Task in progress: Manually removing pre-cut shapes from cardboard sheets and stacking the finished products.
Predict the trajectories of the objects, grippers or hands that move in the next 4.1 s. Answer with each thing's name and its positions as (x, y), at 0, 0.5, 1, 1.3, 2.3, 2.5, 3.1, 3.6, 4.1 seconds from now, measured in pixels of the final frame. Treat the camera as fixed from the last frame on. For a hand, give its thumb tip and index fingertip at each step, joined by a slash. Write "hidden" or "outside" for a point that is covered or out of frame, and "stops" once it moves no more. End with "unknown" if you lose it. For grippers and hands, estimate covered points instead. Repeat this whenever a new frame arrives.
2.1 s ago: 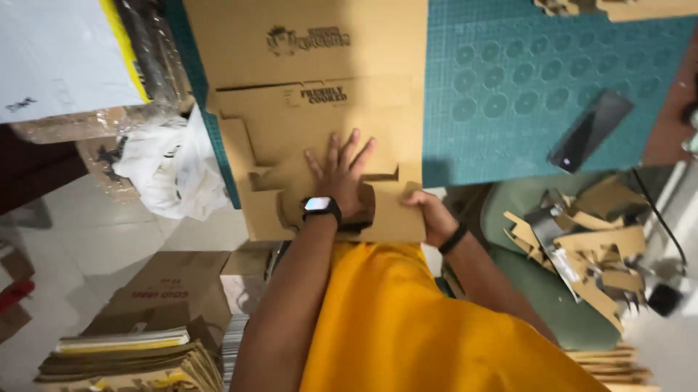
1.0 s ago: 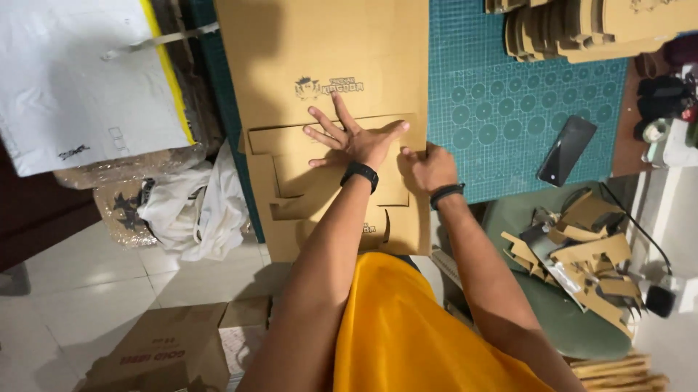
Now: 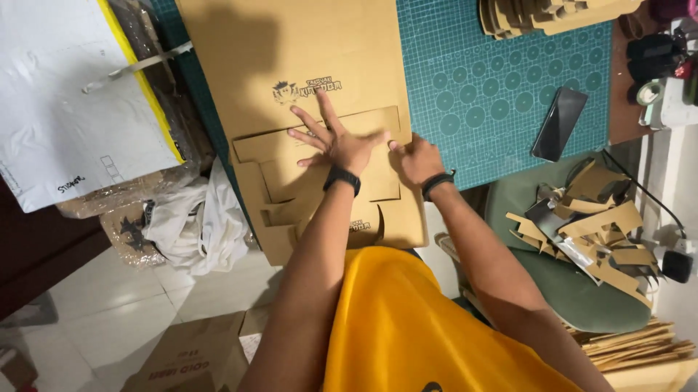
left hand: (390, 133)/(315, 97) (377, 151)/(317, 110) (394, 199)/(354, 136) (398, 198)/(357, 137) (375, 184)/(360, 131) (381, 192)/(360, 132) (375, 192)/(361, 133) (359, 179)/(361, 135) (376, 207)/(364, 172)
right hand: (389, 148)/(405, 146) (385, 150)/(395, 154) (394, 176)/(408, 183) (402, 168)/(407, 182) (382, 182)/(392, 187) (390, 179)/(403, 182) (409, 151)/(401, 173) (417, 137)/(411, 158) (412, 146)/(402, 163)

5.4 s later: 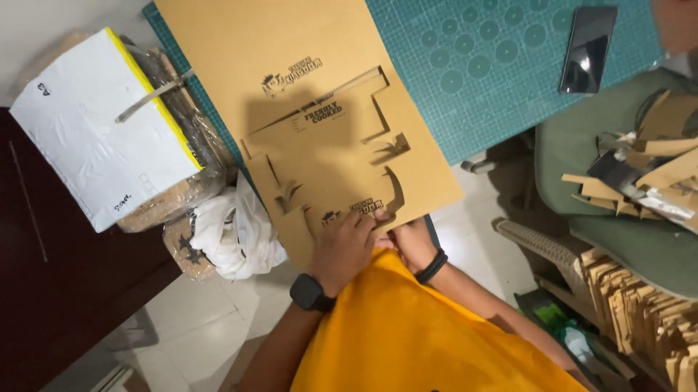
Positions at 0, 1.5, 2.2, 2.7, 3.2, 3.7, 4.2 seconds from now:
large printed brown cardboard sheet: (300, 94) (310, 93) (309, 88) (314, 88) stops
die-cut cardboard box blank: (333, 158) outside outside stops
right hand: (376, 210)/(390, 203) outside (553, 82)/(608, 63) (559, 78)/(611, 52) (577, 94)/(600, 55) (586, 84)/(604, 52) (581, 96)/(607, 50)

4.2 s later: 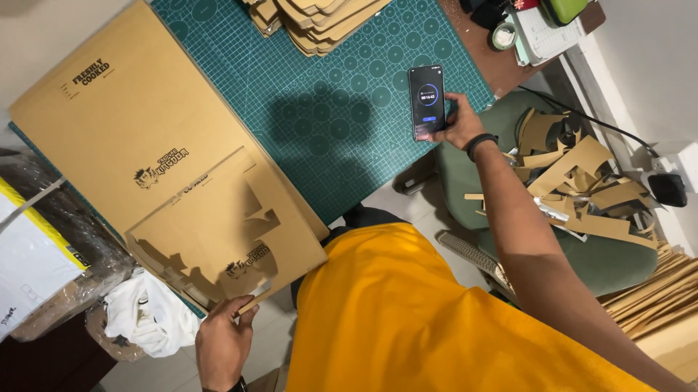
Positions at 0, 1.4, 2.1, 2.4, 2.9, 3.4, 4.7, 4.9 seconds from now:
right hand: (434, 137)/(446, 96) (433, 130)/(445, 97) (435, 129)/(445, 97) (431, 131)/(447, 97) (435, 137)/(448, 97) (437, 114)/(447, 100) (442, 108)/(447, 99) (439, 103)/(448, 99)

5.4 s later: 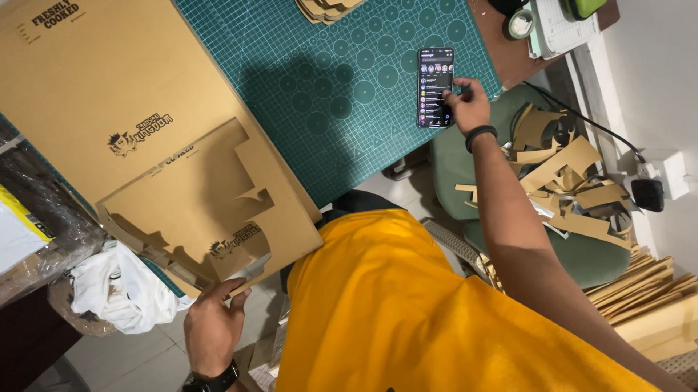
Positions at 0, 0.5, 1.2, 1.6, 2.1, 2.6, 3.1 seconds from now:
right hand: (446, 94)/(454, 85) (439, 119)/(452, 81) (440, 113)/(452, 84) (436, 106)/(453, 84) (455, 94)/(452, 83) (455, 92)/(453, 83) (451, 100)/(453, 84)

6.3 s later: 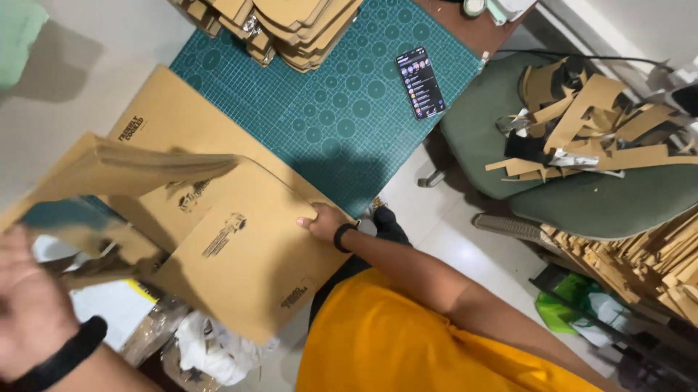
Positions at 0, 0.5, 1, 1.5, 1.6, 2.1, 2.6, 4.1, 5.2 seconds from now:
large printed brown cardboard sheet: hidden (182, 209) (224, 210) (210, 212) (206, 212) (211, 207) (217, 202) (219, 209) (226, 205)
right hand: (299, 218)/(306, 209) (302, 214)/(312, 208) (309, 212)/(319, 206) (296, 216)/(312, 210) (295, 218)/(325, 202) (304, 220)/(323, 212) (317, 223)/(321, 209) (226, 315)/(248, 313) (241, 298)/(249, 304)

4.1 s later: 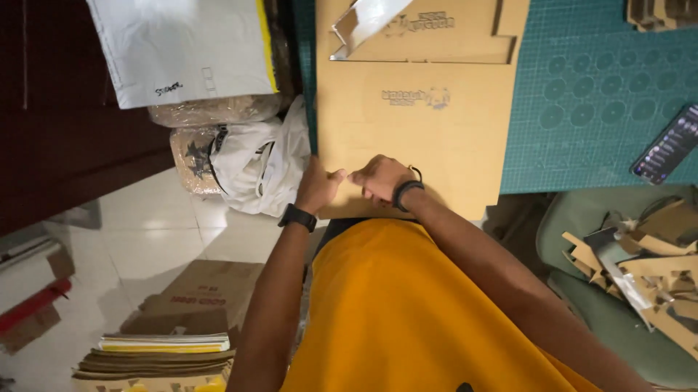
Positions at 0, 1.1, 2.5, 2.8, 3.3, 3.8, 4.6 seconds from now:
left hand: (345, 169)/(324, 160) (343, 169)/(321, 158) (346, 197)/(321, 182) (356, 194)/(328, 183) (338, 167)/(334, 180) (347, 196)/(329, 192) (334, 214)/(349, 215)
right hand: (350, 182)/(360, 194) (355, 171)/(360, 185) (341, 201)/(372, 182) (351, 198)/(372, 208) (360, 197)/(372, 202) (353, 199)/(373, 208) (390, 206)/(409, 213)

